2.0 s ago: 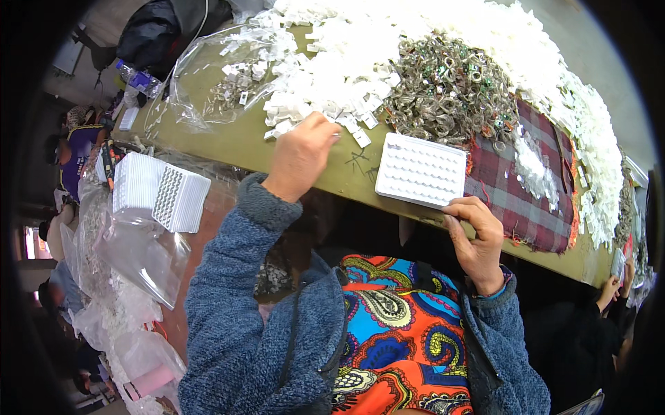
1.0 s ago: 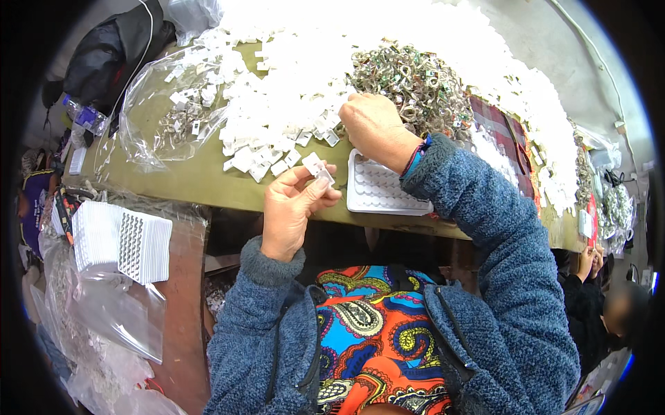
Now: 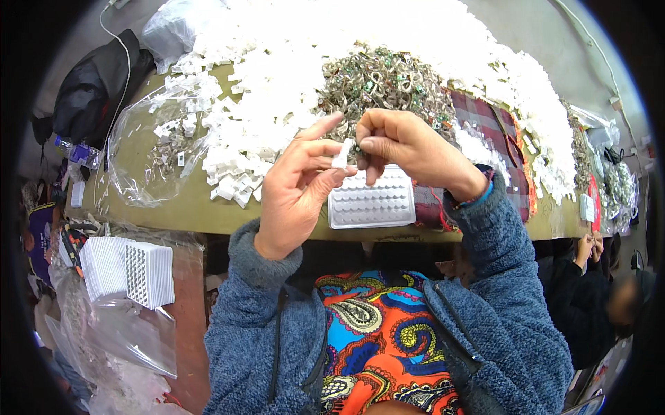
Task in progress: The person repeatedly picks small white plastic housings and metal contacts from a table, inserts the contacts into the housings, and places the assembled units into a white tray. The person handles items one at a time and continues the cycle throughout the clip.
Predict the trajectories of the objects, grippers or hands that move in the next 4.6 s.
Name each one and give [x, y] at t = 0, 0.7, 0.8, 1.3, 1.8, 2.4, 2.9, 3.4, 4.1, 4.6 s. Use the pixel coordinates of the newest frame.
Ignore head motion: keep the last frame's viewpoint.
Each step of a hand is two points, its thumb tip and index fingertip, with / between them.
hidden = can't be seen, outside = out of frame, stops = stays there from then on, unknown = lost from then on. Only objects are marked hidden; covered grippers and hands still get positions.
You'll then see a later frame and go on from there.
white hinged plastic housing: [343, 155] [378, 206] [385, 213] [362, 217] [368, 230] [353, 222] [344, 231] [343, 234] [332, 232] [300, 210]
small green circuit board with wired ornament: [355, 154] [383, 186] [387, 192] [379, 218] [372, 226] [366, 229] [368, 233] [368, 236] hidden hidden
left hand: [341, 172]/[339, 148] [374, 216]/[372, 202] [380, 224]/[377, 207] [366, 221]/[367, 200] [355, 225]/[366, 215] [359, 231]/[358, 214] [361, 238]/[350, 227] [362, 242]/[352, 231] [323, 241]/[342, 224] [289, 219]/[305, 204]
right hand: [360, 140]/[362, 149] [391, 194]/[384, 185] [392, 197]/[388, 189] [386, 226]/[382, 215] [380, 228]/[377, 226] [372, 235]/[378, 229] [375, 236]/[378, 233] [375, 241]/[376, 235] [360, 257]/[355, 253] [348, 176]/[346, 168]

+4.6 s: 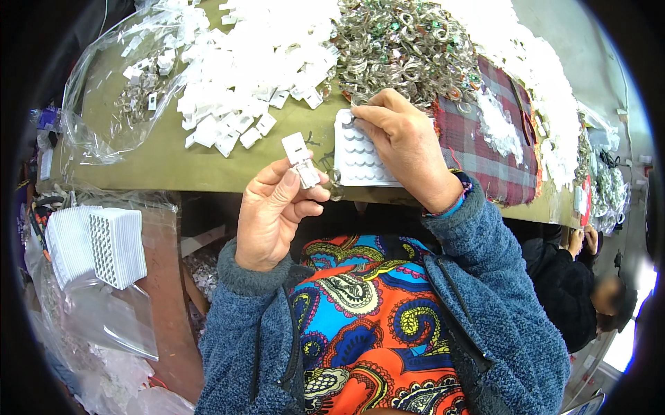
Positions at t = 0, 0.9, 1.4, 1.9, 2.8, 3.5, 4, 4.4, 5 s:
white hinged plastic housing: [300, 161] [314, 153] [330, 179] [316, 170] [284, 160] [321, 199] [383, 192] [395, 195] [379, 200]
small green circuit board with wired ornament: hidden hidden hidden hidden [317, 192] [354, 225] [404, 212] hidden hidden
left hand: [287, 172]/[306, 154] [303, 168]/[319, 150] [311, 197]/[329, 174] [310, 185]/[325, 172] [283, 165]/[289, 155] [318, 206]/[330, 193] [376, 198]/[387, 185] [379, 203]/[393, 192] [363, 201]/[377, 189]
right hand: [362, 124]/[359, 115] [363, 131]/[365, 122] [347, 201]/[332, 190] [341, 208]/[324, 184] [412, 190]/[418, 179] [422, 169]/[424, 159] [423, 178]/[432, 173] [400, 203]/[410, 197] [383, 228]/[388, 207]

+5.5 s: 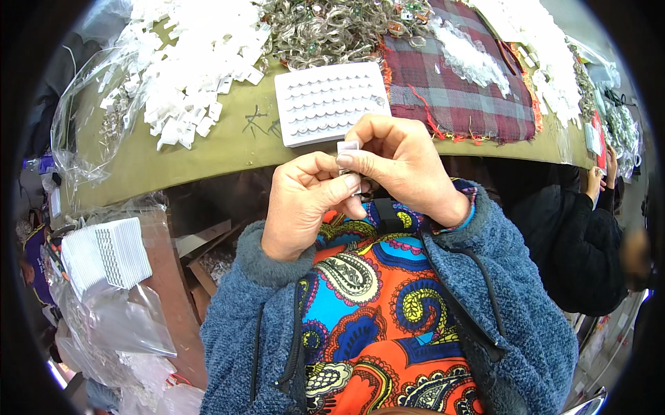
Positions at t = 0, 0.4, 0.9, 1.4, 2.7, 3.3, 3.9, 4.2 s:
white hinged plastic housing: [349, 161] [334, 169] [369, 181] [439, 166] [380, 148] [333, 152] [274, 168] [278, 172]
left hand: [349, 178]/[353, 170] [312, 165]/[337, 155] [362, 172]/[361, 163] [435, 154]/[436, 154] [361, 142]/[382, 133] [313, 149]/[335, 135] [254, 167]/[276, 151] [261, 171]/[279, 159]
right hand: [342, 159]/[342, 152] [344, 191]/[339, 164] [383, 196]/[388, 166] [424, 83]/[432, 77] [403, 143]/[406, 134] [353, 143]/[352, 133] [289, 151]/[288, 149] [286, 170]/[281, 163]

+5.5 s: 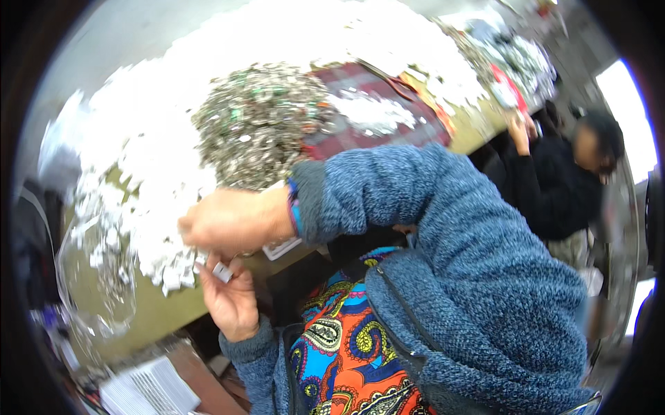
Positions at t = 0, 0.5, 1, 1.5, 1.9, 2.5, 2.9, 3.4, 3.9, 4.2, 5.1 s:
white hinged plastic housing: hidden hidden [216, 230] [218, 223] [217, 223] hidden hidden hidden hidden hidden [319, 251]
small green circuit board with wired ornament: hidden hidden hidden hidden [218, 75] [218, 135] [224, 196] [247, 185] [266, 186] [274, 181] [293, 181]
left hand: [200, 260]/[211, 243] [202, 277]/[209, 273] [217, 233]/[218, 218] [218, 229]/[222, 215] [217, 230]/[220, 217] [176, 225]/[180, 204] [199, 224]/[206, 198] [192, 227]/[207, 202] [220, 223]/[211, 204] [226, 223]/[212, 205] [307, 244]/[311, 234]
right hand: [217, 244]/[209, 238] [239, 286]/[226, 274] [245, 118]/[243, 118] [226, 99]/[206, 100] [227, 70]/[216, 63] [210, 201]/[204, 184] [242, 228]/[240, 200] [246, 202]/[244, 168] [273, 196]/[264, 176] [286, 176]/[273, 168] [303, 178]/[283, 174]

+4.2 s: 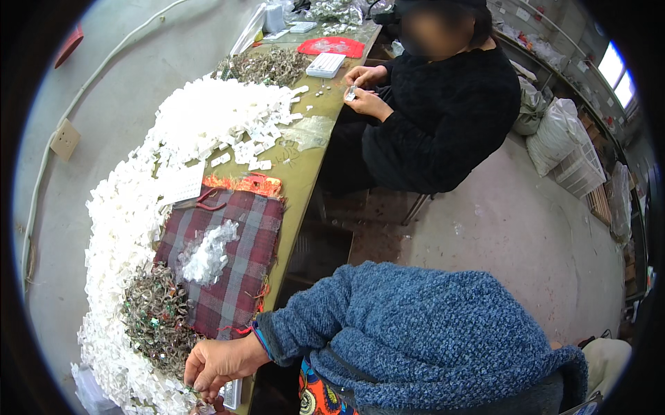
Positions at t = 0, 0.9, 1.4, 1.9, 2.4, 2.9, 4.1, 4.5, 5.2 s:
white hinged plastic housing: hidden [257, 398] [220, 412] [230, 409] [226, 409] [222, 411] outside outside outside
small green circuit board with wired ornament: [194, 392] [205, 379] [214, 390] [239, 408] [230, 404] [231, 409] [241, 412] hidden hidden
left hand: [207, 410]/[197, 400] [252, 394]/[242, 396] [226, 413]/[220, 410] [241, 409]/[230, 405] [232, 413]/[226, 405] [228, 414]/[222, 406] outside outside outside
right hand: [195, 387]/[189, 383] [206, 376]/[198, 378] [212, 387]/[213, 390] [235, 404]/[241, 406] [233, 406]/[231, 402] [239, 409]/[230, 409] [247, 405]/[243, 403] outside outside

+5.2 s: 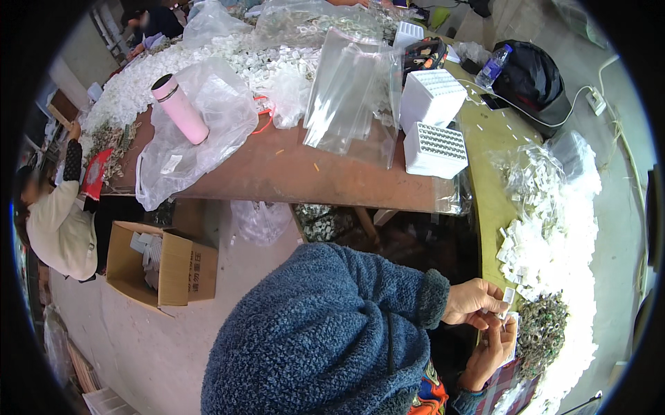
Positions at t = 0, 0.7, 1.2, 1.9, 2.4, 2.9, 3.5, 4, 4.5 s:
white hinged plastic housing: [506, 304] [488, 322] [479, 334] [490, 363] [487, 352] stops
left hand: [508, 303]/[506, 308] [485, 317]/[485, 320] [476, 333]/[478, 334] [493, 357]/[487, 361] [487, 346]/[487, 353] [485, 349]/[489, 351] [486, 346]/[485, 349] [482, 350]/[480, 354] [483, 345]/[486, 349]
right hand: [498, 320]/[502, 315] [485, 334]/[490, 334] [481, 347]/[488, 349] [491, 367]/[499, 366] [494, 365]/[501, 360] [481, 365]/[494, 357] [493, 368]/[509, 365] [498, 364]/[510, 361] [487, 361]/[501, 358]

